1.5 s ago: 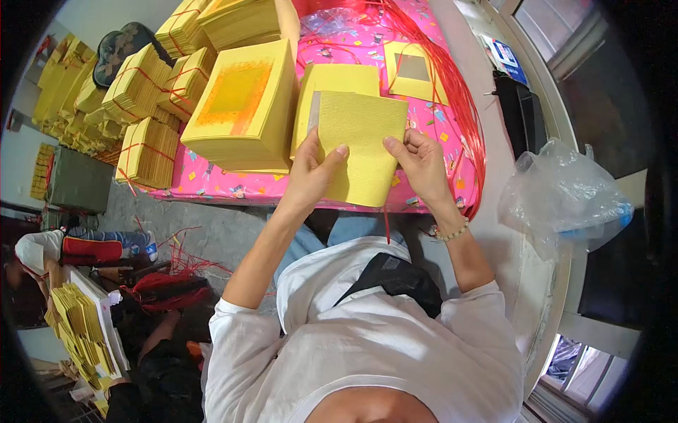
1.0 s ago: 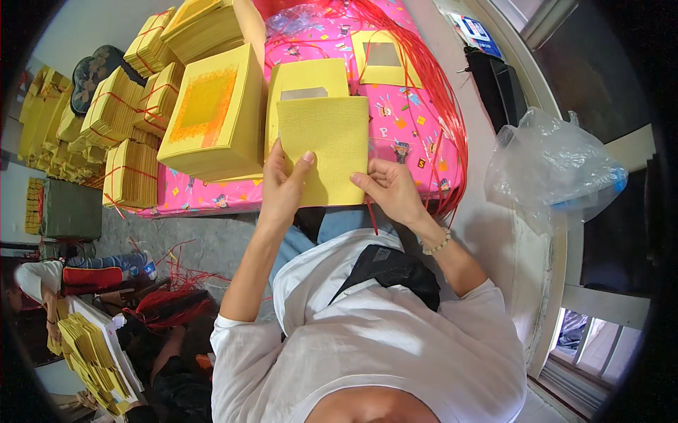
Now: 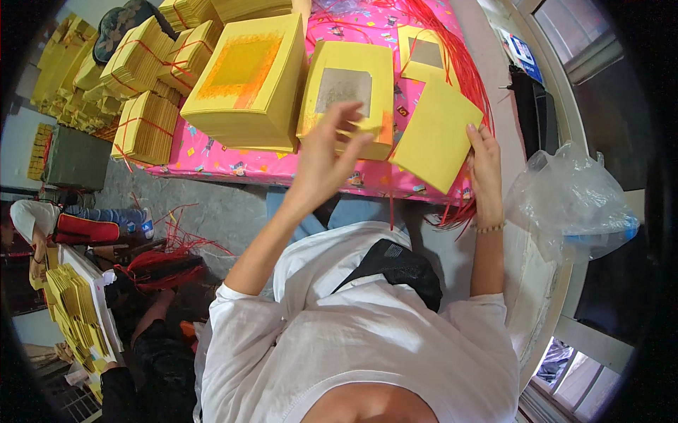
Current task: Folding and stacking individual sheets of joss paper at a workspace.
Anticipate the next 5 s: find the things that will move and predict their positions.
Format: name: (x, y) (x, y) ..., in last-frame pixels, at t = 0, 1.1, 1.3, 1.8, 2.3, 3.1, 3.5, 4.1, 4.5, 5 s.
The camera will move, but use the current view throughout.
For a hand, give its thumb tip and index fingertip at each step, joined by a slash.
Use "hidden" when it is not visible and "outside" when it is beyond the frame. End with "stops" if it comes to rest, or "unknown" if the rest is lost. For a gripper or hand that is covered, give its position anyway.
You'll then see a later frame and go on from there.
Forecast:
yellow joss paper sheets: (436, 135) (453, 124) stops
yellow joss paper sheets: (345, 91) (345, 93) (345, 92) (347, 92) (347, 78) (354, 79) (394, 107) (378, 102) (388, 99) (388, 102)
left hand: (372, 140)/(365, 113) (343, 134)/(341, 129) (344, 132)/(339, 128) (343, 131)/(338, 128) (341, 118)/(350, 105) (302, 106)/(299, 90) (359, 111)/(358, 81) (357, 92)/(355, 83) (357, 80)/(355, 67) (358, 83)/(367, 79)
right hand: (470, 125)/(461, 118) (390, 139)/(393, 131) (390, 133)/(393, 129) (391, 129)/(393, 129) (390, 116)/(390, 102) (421, 78)/(430, 53) (419, 81)/(390, 64) (435, 85)/(396, 80) (404, 91)/(395, 85) (402, 95)/(396, 86)

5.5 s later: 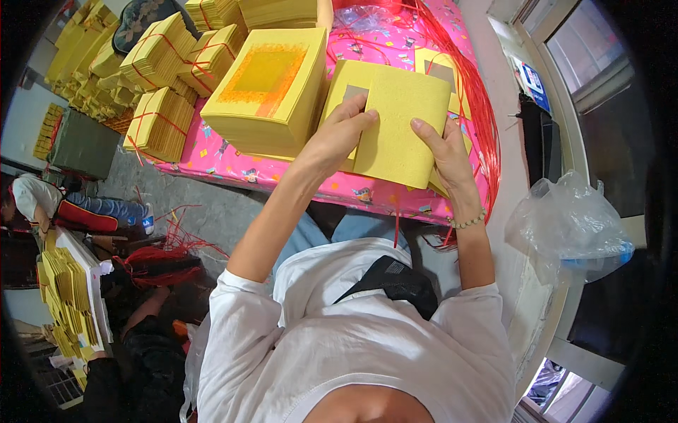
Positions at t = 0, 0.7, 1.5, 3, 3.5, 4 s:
yellow joss paper sheets: (402, 125) (392, 117) (397, 114) (401, 135) (401, 142) (405, 137)
left hand: (379, 110)/(387, 100) (372, 119)/(366, 89) (374, 117)/(368, 89) (393, 121)/(390, 95) (388, 128)/(387, 101) (392, 125)/(391, 97)
right hand: (415, 122)/(409, 109) (397, 130)/(405, 104) (400, 127)/(406, 102) (442, 100)/(434, 105) (424, 140)/(415, 140) (423, 163)/(412, 162)

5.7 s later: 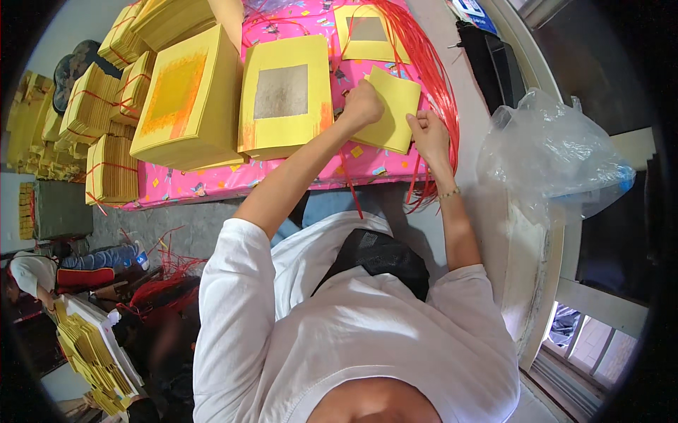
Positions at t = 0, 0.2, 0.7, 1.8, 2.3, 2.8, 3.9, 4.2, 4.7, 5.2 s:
yellow joss paper sheets: (387, 109) (388, 109) (386, 116) (376, 97) stops
yellow joss paper sheets: (283, 92) (283, 92) (283, 92) (291, 87) (291, 87) (292, 87) (285, 57) (296, 77) stops
left hand: (377, 102)/(362, 90) (374, 104)/(361, 89) (390, 96)/(378, 74) (294, 143)/(290, 121) (293, 138)/(294, 127) (293, 135)/(293, 125) (230, 106)/(225, 94) (243, 113)/(232, 98) (247, 117)/(238, 104) (247, 120)/(235, 101)
right hand: (408, 116)/(413, 118) (405, 117)/(419, 107) (396, 122)/(407, 104) (337, 137)/(334, 117) (335, 126)/(335, 119) (332, 122)/(335, 117) (350, 41)/(348, 23) (360, 41)/(348, 30) (363, 41)/(348, 38) (367, 40)/(349, 40)

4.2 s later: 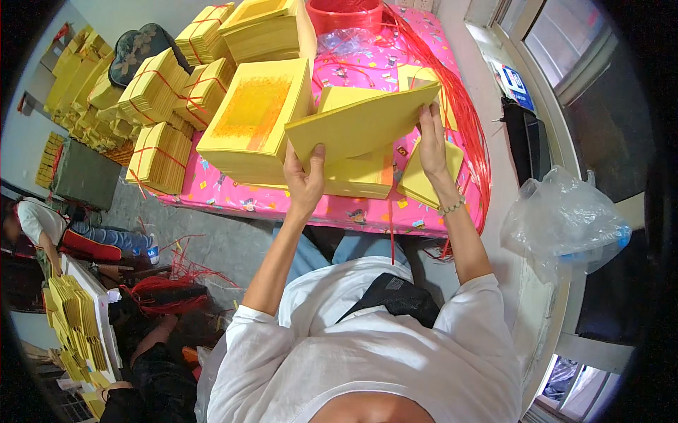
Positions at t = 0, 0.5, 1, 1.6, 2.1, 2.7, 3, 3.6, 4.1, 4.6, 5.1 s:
yellow joss paper sheets: (360, 124) (362, 120) (364, 124) (396, 148) (381, 130) (381, 138) (381, 138) (385, 137) (379, 149) (371, 167) (372, 165)
left hand: (319, 145)/(311, 129) (321, 150)/(316, 136) (320, 152)/(312, 132) (375, 161)/(374, 132) (363, 137)/(356, 121) (359, 123)/(364, 118) (366, 124)/(366, 123) (366, 131)/(368, 115) (359, 148)/(352, 117) (355, 160)/(349, 132) (359, 155)/(358, 134)
right hand: (428, 107)/(417, 94) (429, 107)/(416, 101) (434, 108)/(417, 103) (392, 135)/(372, 118) (391, 143)/(392, 116) (395, 139)/(388, 130) (391, 138)/(386, 127) (390, 144)/(391, 122) (399, 141)/(393, 132) (405, 143)/(399, 149) (400, 166)/(393, 167)

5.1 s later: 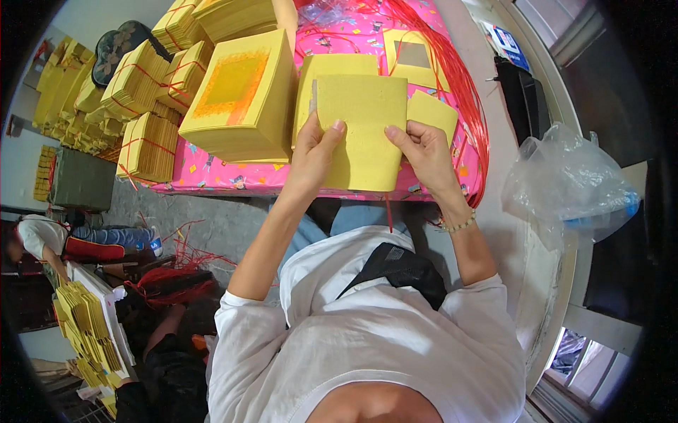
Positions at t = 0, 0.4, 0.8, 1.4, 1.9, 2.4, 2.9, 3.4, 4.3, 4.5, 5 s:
yellow joss paper sheets: (360, 131) (393, 113) (415, 104) (442, 124) (433, 132) (438, 134) (443, 142) (421, 133) (413, 133) stops
yellow joss paper sheets: (326, 69) (326, 69) (326, 69) (326, 69) (326, 69) (326, 69) (326, 69) (326, 69) (323, 102) stops
left hand: (342, 120)/(341, 99) (358, 99)/(359, 85) (377, 88)/(378, 76) (422, 104)/(419, 107) (417, 119)/(406, 117) (418, 122)/(408, 121) (428, 124)/(420, 96) (341, 150)/(341, 123) (338, 143)/(337, 138) stops
right hand: (388, 128)/(381, 130) (401, 136)/(392, 138) (416, 143)/(409, 142) (455, 111)/(451, 114) (443, 122)/(448, 126) (442, 125)/(455, 119) (434, 131)/(445, 120) (418, 123)/(424, 111) (380, 134)/(383, 133) stops

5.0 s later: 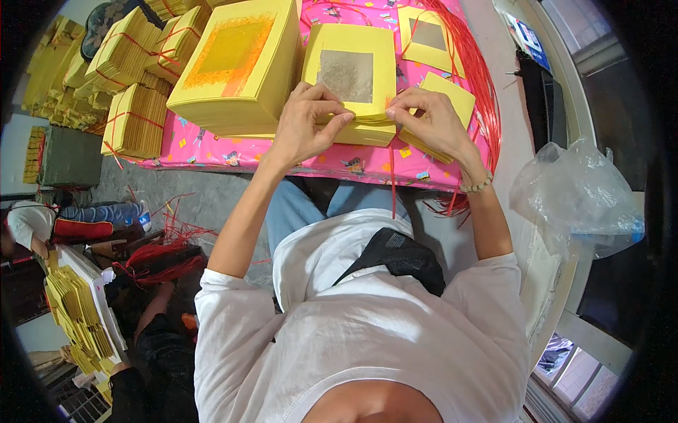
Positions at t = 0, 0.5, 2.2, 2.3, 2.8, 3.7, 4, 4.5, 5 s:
yellow joss paper sheets: (347, 76) (349, 73) (379, 76) (378, 76) (383, 76) (380, 97) (367, 102) (379, 106) (421, 90)
left hand: (348, 119)/(343, 114) (351, 118)/(350, 104) (373, 60)/(368, 52) (373, 60)/(368, 54) (376, 65)/(374, 54) (366, 90)/(355, 54) (359, 92)/(353, 62) (371, 92)/(365, 60) (417, 74)/(413, 55)
right hand: (393, 113)/(395, 111) (395, 103)/(398, 101) (385, 71)/(386, 51) (385, 71)/(386, 51) (386, 76)/(394, 49) (423, 70)/(412, 62) (420, 79)/(409, 78) (409, 114)/(400, 104) (440, 130)/(430, 128)

